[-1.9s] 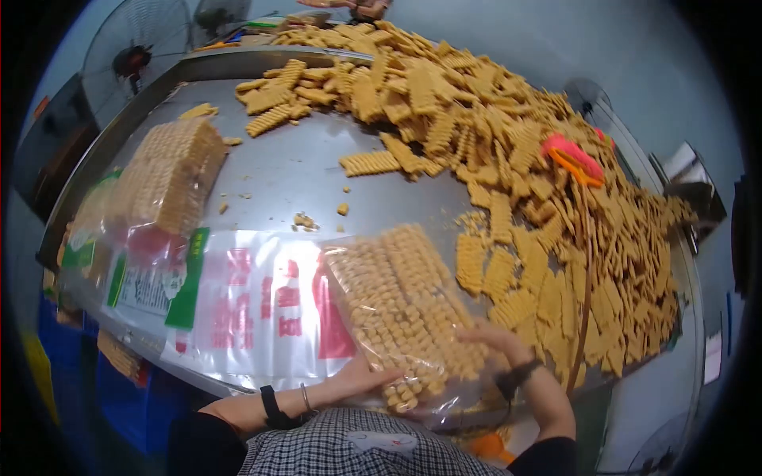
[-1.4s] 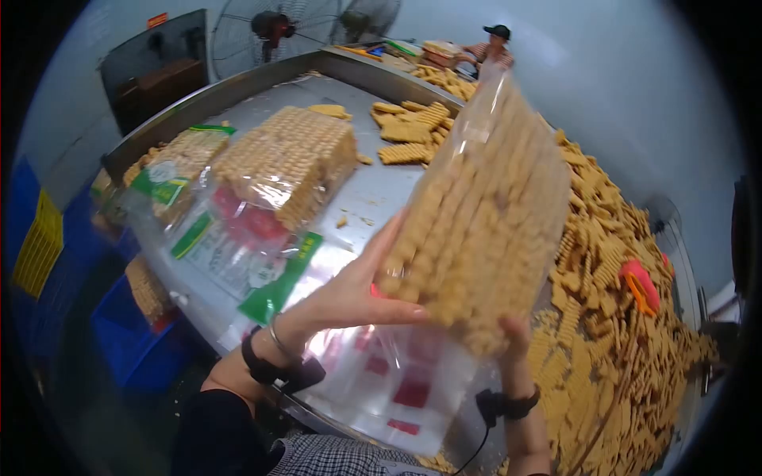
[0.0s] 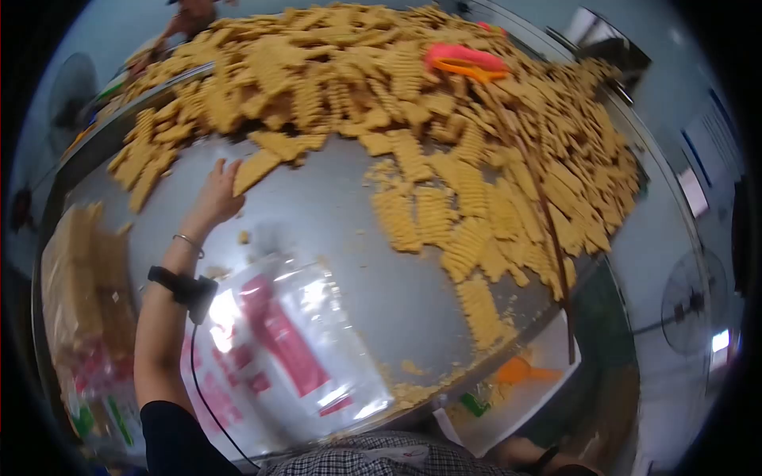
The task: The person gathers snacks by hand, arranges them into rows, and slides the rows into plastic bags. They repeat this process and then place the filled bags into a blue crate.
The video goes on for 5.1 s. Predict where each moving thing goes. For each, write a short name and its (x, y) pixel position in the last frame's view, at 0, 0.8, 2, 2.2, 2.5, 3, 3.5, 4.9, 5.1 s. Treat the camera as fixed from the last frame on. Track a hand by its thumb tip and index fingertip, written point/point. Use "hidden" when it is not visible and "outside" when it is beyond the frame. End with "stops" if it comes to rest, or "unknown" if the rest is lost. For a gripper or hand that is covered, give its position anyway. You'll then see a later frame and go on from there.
row of ridged yellow snacks: hidden hidden (371, 181) (356, 197) (296, 158) (306, 197) (290, 232) (313, 298) (292, 292)
ridged yellow snack skewer: hidden hidden hidden hidden hidden hidden (583, 232) (488, 261) (499, 253)
left hand: (238, 197)/(237, 159) (491, 230)/(488, 207) (384, 210)/(356, 184) (376, 221)/(336, 187) (333, 203)/(290, 172) (329, 225)/(307, 206) (305, 283)/(304, 259) (312, 303)/(309, 290) (308, 311)/(303, 295)
right hand: (483, 458)/(481, 453) (552, 216)/(564, 209) (539, 197)/(546, 185) (550, 204)/(562, 192) (539, 209)/(552, 205) (564, 220)/(584, 218) (575, 246)/(593, 239) (500, 277)/(502, 251) (524, 279)/(511, 255)

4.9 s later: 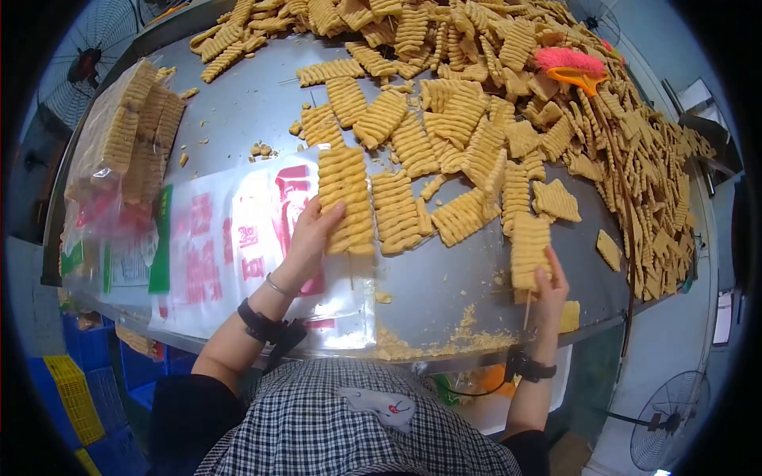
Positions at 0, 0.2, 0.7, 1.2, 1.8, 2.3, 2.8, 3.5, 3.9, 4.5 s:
row of ridged yellow snacks: (345, 200) (326, 184) (328, 184) (381, 285) (394, 276) (376, 295) (378, 306) (384, 304) (365, 293) (376, 298)
ridged yellow snack skewer: (531, 250) (547, 242) (446, 297) (427, 298) (439, 306) (428, 318) (425, 338) hidden hidden hidden
short ridged yellow snack: (568, 315) (568, 315) (568, 315) (568, 315) (568, 315) (564, 294) (437, 330) hidden hidden hidden
ridged yellow snack skewer: (395, 212) (395, 212) (395, 212) (413, 257) (421, 221) (421, 221) (421, 221) (421, 221) (425, 288) hidden
left hand: (341, 203)/(344, 193) (333, 207)/(336, 193) (357, 200)/(379, 176) (394, 290)/(407, 278) (394, 289)/(403, 280) (388, 309)/(393, 300) (389, 328)/(395, 313) (394, 331)/(410, 316) (384, 310)/(398, 285) (388, 323)/(407, 301)
right hand: (536, 271)/(549, 248) (560, 280)/(558, 251) (465, 299)/(462, 285) (442, 308)/(441, 297) (493, 292)/(494, 275) (568, 301)/(578, 284) (474, 237)/(482, 274) (355, 255)/(370, 234) (432, 277)/(429, 256) (401, 207)/(412, 198)

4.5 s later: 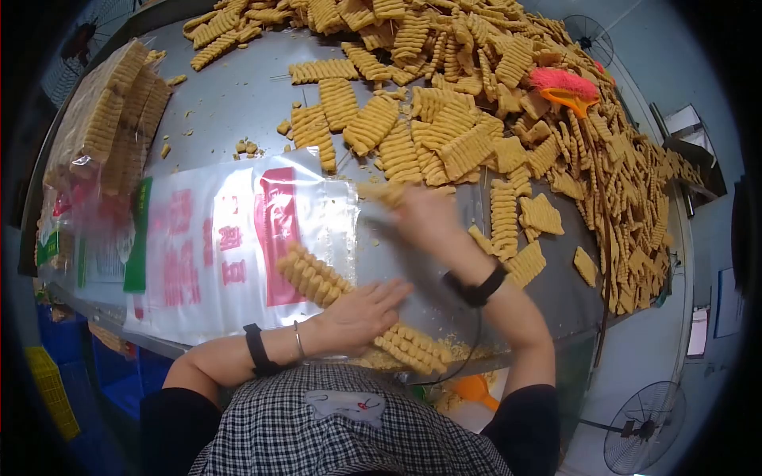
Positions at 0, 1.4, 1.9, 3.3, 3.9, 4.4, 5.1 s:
row of ridged yellow snacks: (361, 309) (341, 289) (344, 295) (347, 289) (357, 292) (358, 274) (420, 195)
left hand: (372, 334)/(392, 314) (357, 301)/(382, 271) (357, 324)/(382, 298) (357, 311)/(384, 280) (377, 311)/(405, 255) (234, 243)/(223, 211) (152, 229)/(142, 225)
right hand: (391, 219)/(402, 211) (365, 117)/(390, 127) (311, 178)/(327, 188) (355, 131)/(374, 119) (401, 318)/(374, 266) (390, 324)/(391, 242) (441, 257)/(428, 223)

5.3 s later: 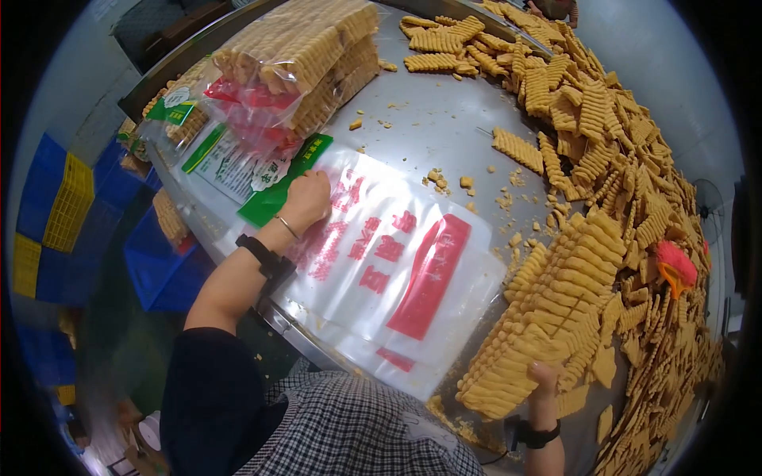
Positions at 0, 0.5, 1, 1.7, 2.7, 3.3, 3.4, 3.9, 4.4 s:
plastic bag with green and red print: (363, 244) (358, 241) (344, 227) (303, 216) (312, 262) (206, 208) (214, 205) (241, 212) (241, 212)
row of ridged yellow snacks: (545, 312) (544, 315) (524, 305) (472, 294) (310, 203) (208, 190) (233, 199) (260, 223) (260, 223)
ridged yellow snack skewer: hidden hidden hidden hidden hidden (580, 333) (580, 333) (580, 333) (595, 351)
left hand: (321, 196)/(315, 185) (306, 207)/(303, 207) (296, 179)/(282, 188) (307, 192)/(298, 197) (403, 345)/(409, 327) (247, 280)/(252, 269) (240, 259)/(243, 247) (392, 304)/(409, 294) (558, 332)/(564, 324)
right hand: (532, 367)/(538, 329) (519, 374)/(541, 322) (508, 364)/(529, 312) (477, 363)/(473, 292) (309, 226)/(319, 200) (237, 223)/(236, 209) (228, 223)/(226, 211) (470, 281)/(469, 267) (575, 356)/(583, 353)

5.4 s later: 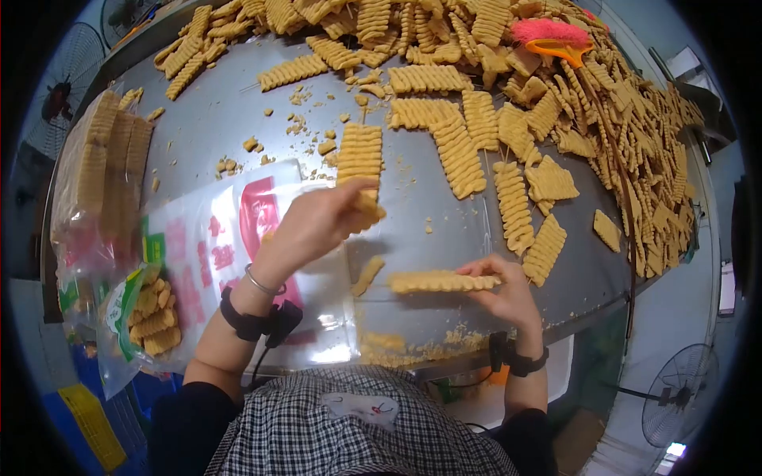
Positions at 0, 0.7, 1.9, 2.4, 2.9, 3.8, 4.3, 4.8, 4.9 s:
row of ridged yellow snacks: (361, 211) (311, 189) (370, 287) (360, 301) (375, 314) (373, 281) (367, 282) (374, 295) (373, 295)
ridged yellow snack skewer: (443, 282) (365, 188) (426, 295) hidden hidden hidden hidden hidden hidden
short ridged yellow snack skewer: (544, 249) (544, 249) (542, 247) (403, 314) (428, 326) hidden hidden hidden hidden
ridged yellow snack skewer: (458, 156) (458, 156) (458, 156) (458, 156) (454, 136) (433, 286) hidden hidden hidden
left hand: (359, 215)/(369, 193) (310, 196)/(310, 178) (374, 295)/(376, 288) (377, 316)/(385, 297) (373, 329)/(381, 311) (373, 292)/(383, 277) (375, 289)/(391, 262) (377, 315)/(390, 283) (376, 318)/(391, 284)
right hand: (466, 289)/(474, 277) (384, 261)/(394, 220) (547, 268)/(545, 232) (410, 306)/(419, 300) (452, 148)/(458, 118) (555, 173)/(569, 193) (450, 209)/(454, 190) (481, 135)/(511, 126) (491, 143)/(523, 139)

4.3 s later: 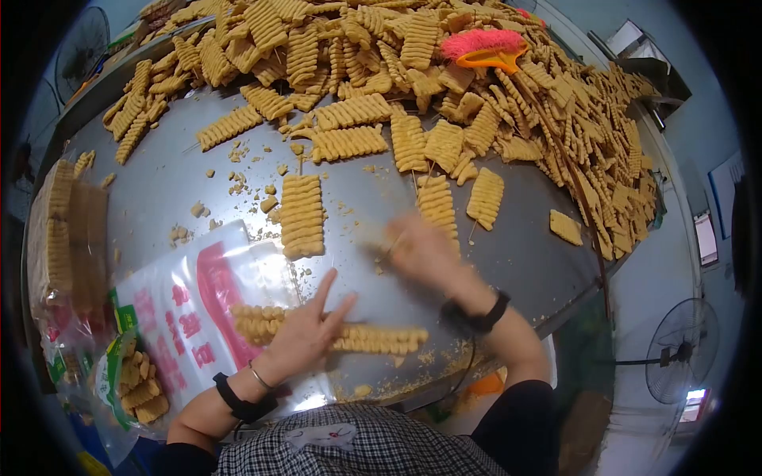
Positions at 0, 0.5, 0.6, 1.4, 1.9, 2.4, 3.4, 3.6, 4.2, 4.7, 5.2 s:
row of ridged yellow snacks: (327, 331) (335, 342) (333, 342) (344, 349) (292, 322) (299, 335) (298, 326) (298, 321) (291, 316) (300, 326) (303, 320)
short ridged yellow snack skewer: (408, 142) (408, 142) (408, 142) (408, 142) (426, 146) (350, 326) hidden hidden hidden hidden hidden
left hand: (334, 339)/(343, 312) (341, 362)/(347, 331) (341, 365)/(348, 332) (353, 378)/(363, 352) (303, 341)/(307, 316) (312, 352)/(320, 298) (309, 345)/(321, 308) (308, 335)/(317, 305) (310, 325)/(319, 303) (309, 340)/(321, 312) (312, 333)/(320, 309)
right hand: (392, 251)/(395, 231) (419, 164)/(449, 148) (430, 170)/(463, 159) (329, 255)/(334, 259) (426, 147)/(439, 136) (335, 316)/(345, 304) (327, 108)/(340, 94) (328, 84)/(345, 64) (340, 79)/(357, 46) (377, 100)/(360, 65) (336, 51)/(353, 29)

